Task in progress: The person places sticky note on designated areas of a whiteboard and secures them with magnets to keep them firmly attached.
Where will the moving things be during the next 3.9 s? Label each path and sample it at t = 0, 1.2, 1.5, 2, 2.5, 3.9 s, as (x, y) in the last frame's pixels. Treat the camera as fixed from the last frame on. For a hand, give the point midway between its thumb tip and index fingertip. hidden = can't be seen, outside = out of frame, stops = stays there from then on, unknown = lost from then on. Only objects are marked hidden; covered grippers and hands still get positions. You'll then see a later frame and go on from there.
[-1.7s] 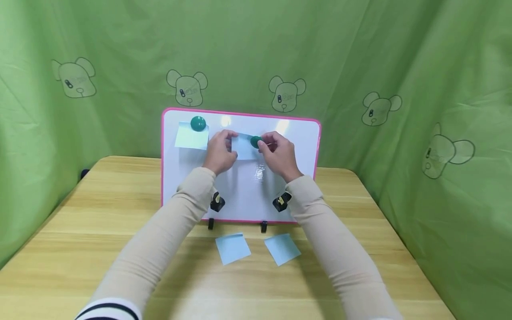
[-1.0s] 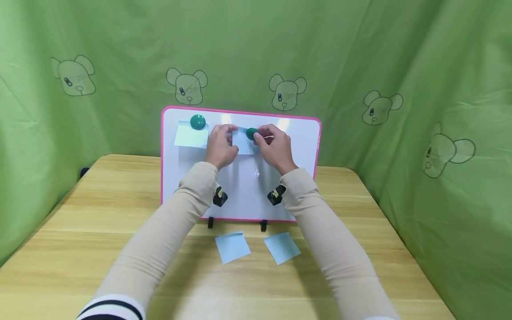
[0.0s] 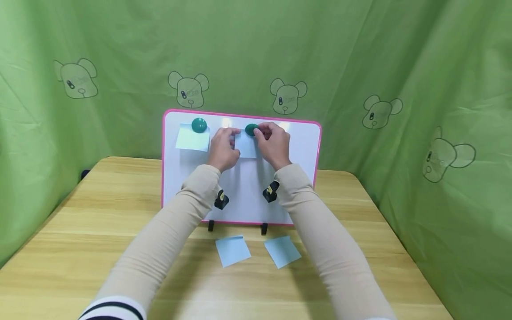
left hand: (252, 143) (252, 142) (252, 142) (252, 143) (253, 145) (245, 211)
right hand: (269, 128) (269, 125) (269, 125) (274, 127) (285, 135) (327, 208)

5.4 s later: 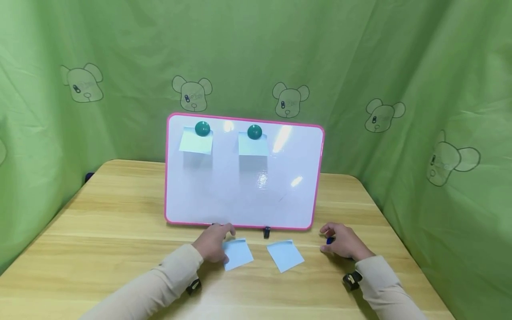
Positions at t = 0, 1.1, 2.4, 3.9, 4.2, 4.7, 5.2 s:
light blue sticky note: (236, 254) (237, 254) (244, 242) (263, 213) (267, 209) (270, 204) (275, 200)
round blue magnet: (330, 241) (330, 241) (332, 241) (329, 216) (327, 212) (327, 207) (326, 198)
left hand: (244, 247) (244, 255) (251, 235) (269, 210) (272, 205) (275, 202) (280, 198)
right hand: (332, 240) (334, 239) (340, 233) (341, 210) (340, 205) (340, 201) (338, 195)

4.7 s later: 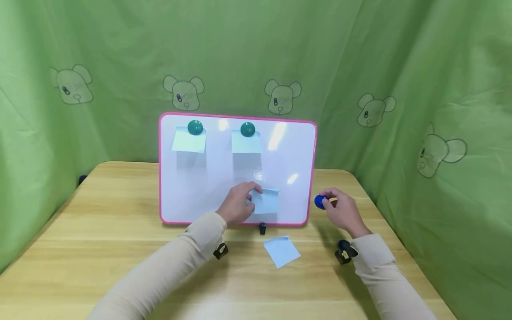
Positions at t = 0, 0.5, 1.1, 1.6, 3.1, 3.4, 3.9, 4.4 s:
light blue sticky note: (265, 201) (270, 197) (274, 191) (276, 188) (284, 170) (286, 168) (295, 165) (296, 158)
round blue magnet: (321, 202) (319, 194) (317, 187) (316, 185) (311, 170) (308, 168) (307, 162) (307, 154)
left hand: (269, 199) (275, 195) (279, 189) (280, 186) (291, 168) (294, 166) (300, 163) (298, 156)
right hand: (334, 196) (332, 190) (329, 184) (330, 182) (325, 167) (324, 164) (324, 160) (324, 153)

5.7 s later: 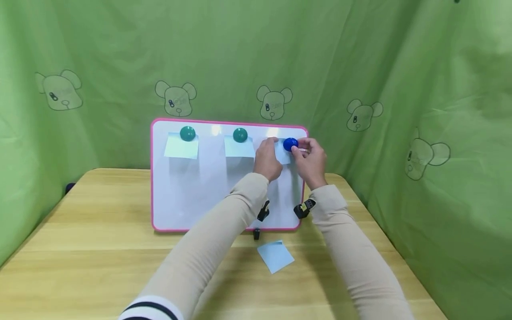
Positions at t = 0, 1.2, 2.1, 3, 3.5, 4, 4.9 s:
left hand: (290, 151) (291, 152) (291, 153) (290, 153) (290, 159) (292, 168) (291, 214)
right hand: (307, 144) (305, 138) (305, 139) (306, 141) (311, 147) (321, 158) (340, 194)

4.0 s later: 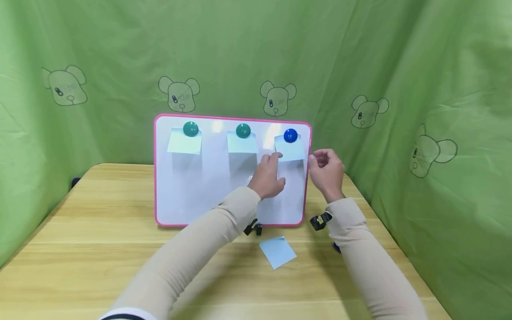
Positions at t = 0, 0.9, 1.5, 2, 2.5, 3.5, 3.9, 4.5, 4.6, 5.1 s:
light blue sticky note: (278, 252) (278, 252) (278, 252) (278, 252) (279, 252) (278, 245) (275, 237) (268, 222) (265, 219) (253, 205)
round blue magnet: (338, 247) (338, 247) (338, 247) (338, 247) (338, 247) (339, 241) (340, 239) (329, 213) (326, 208) (314, 197)
left hand: (295, 165) (293, 211) (291, 243) (286, 253) (287, 255) (284, 238) (282, 230) (274, 218) (270, 216) (262, 200)
right hand: (325, 155) (343, 191) (345, 218) (338, 234) (338, 239) (344, 240) (350, 232) (341, 208) (339, 204) (328, 194)

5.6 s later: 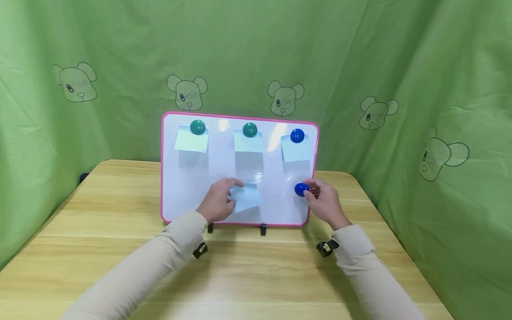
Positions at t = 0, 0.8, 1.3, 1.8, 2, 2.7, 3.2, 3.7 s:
light blue sticky note: (245, 196) (223, 191) (210, 189) (202, 188) (200, 187) stops
round blue magnet: (302, 189) (268, 181) (249, 180) (231, 179) (224, 180) (205, 178) (201, 176) (200, 173)
left hand: (252, 193) (228, 190) (216, 188) (207, 185) (204, 184) (199, 182) stops
right hand: (316, 187) (283, 179) (264, 180) (247, 178) (241, 178) (222, 178) (218, 175) (218, 172)

